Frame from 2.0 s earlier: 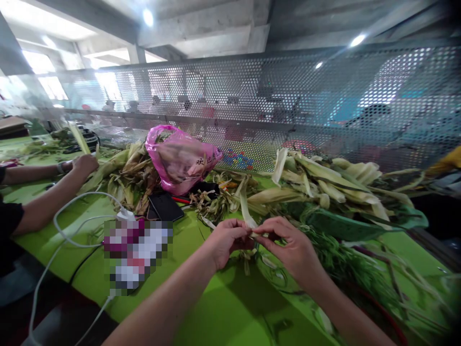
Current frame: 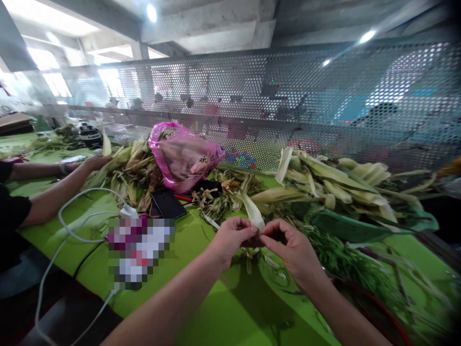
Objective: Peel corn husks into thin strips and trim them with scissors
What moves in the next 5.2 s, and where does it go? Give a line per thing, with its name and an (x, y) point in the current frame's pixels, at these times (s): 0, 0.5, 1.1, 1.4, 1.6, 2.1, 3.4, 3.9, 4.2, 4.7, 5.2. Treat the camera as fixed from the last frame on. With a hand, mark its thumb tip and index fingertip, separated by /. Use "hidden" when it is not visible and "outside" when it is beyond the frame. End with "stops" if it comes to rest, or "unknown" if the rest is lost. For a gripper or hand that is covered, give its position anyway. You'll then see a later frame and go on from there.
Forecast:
pale green corn husk piece: (255, 218) (254, 220) (253, 219) (255, 219) (256, 219) (255, 219) (255, 222) (259, 227) (256, 234) (263, 235) (255, 224)
right hand: (261, 235)/(265, 234) (263, 234)/(260, 228) (265, 233)/(263, 234) (266, 232)/(265, 234) (266, 232)/(267, 233) (265, 234)/(261, 231) (265, 234)/(261, 232) (267, 231)/(268, 233) (265, 233)/(262, 231) (265, 231)/(265, 233) (269, 227)/(263, 221)

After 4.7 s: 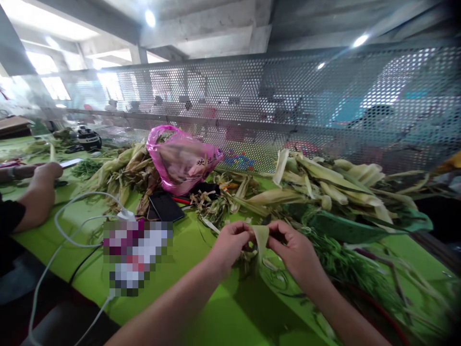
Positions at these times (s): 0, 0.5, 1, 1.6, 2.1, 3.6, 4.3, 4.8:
pale green corn husk piece: (259, 237) (252, 226) (251, 228) (253, 227) (251, 226) (251, 226) (258, 223) (262, 227)
right hand: (261, 234)/(262, 236) (265, 229)/(260, 223) (260, 234)/(260, 234) (262, 233)/(259, 229) (261, 235)/(258, 235) (260, 236)/(256, 235) (260, 233)/(264, 226) (258, 232)/(257, 233)

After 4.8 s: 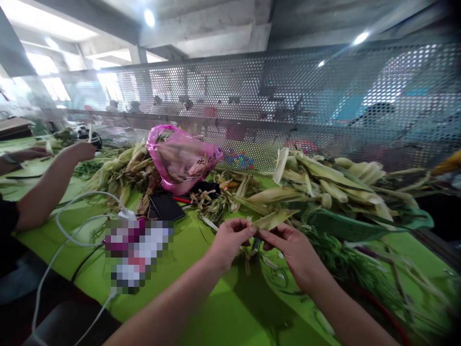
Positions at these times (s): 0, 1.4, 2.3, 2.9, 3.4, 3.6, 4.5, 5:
pale green corn husk piece: (262, 225) (252, 220) (248, 219) (255, 225) (254, 224) (254, 224) (252, 228) (251, 224)
scissors with yellow and red handles: (372, 303) (338, 304) (328, 319) (294, 291) (297, 289) (303, 288) (308, 281) (308, 281)
left hand: (262, 227)/(254, 231) (248, 221)/(242, 224) (249, 217)/(242, 223) (257, 222)/(249, 230) (256, 220)/(248, 229) (256, 221)/(248, 229) (253, 221)/(248, 225) (249, 230)/(251, 229)
right hand: (258, 230)/(258, 231) (372, 327)/(349, 290) (300, 297)/(292, 270) (275, 278)/(275, 262) (275, 276)/(275, 262) (278, 277)/(276, 262) (271, 230)/(268, 225) (255, 224)/(261, 226)

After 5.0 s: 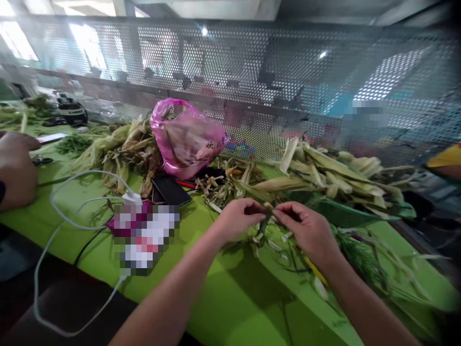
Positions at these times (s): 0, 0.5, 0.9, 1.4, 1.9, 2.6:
left hand: (264, 217)/(266, 216) (251, 244)/(255, 235) (257, 226)/(259, 216) (263, 228)/(262, 202) (277, 224)/(274, 218) (281, 220)/(270, 209)
right hand: (273, 211)/(274, 213) (284, 210)/(282, 212) (278, 213)/(276, 216) (277, 208)/(275, 208) stops

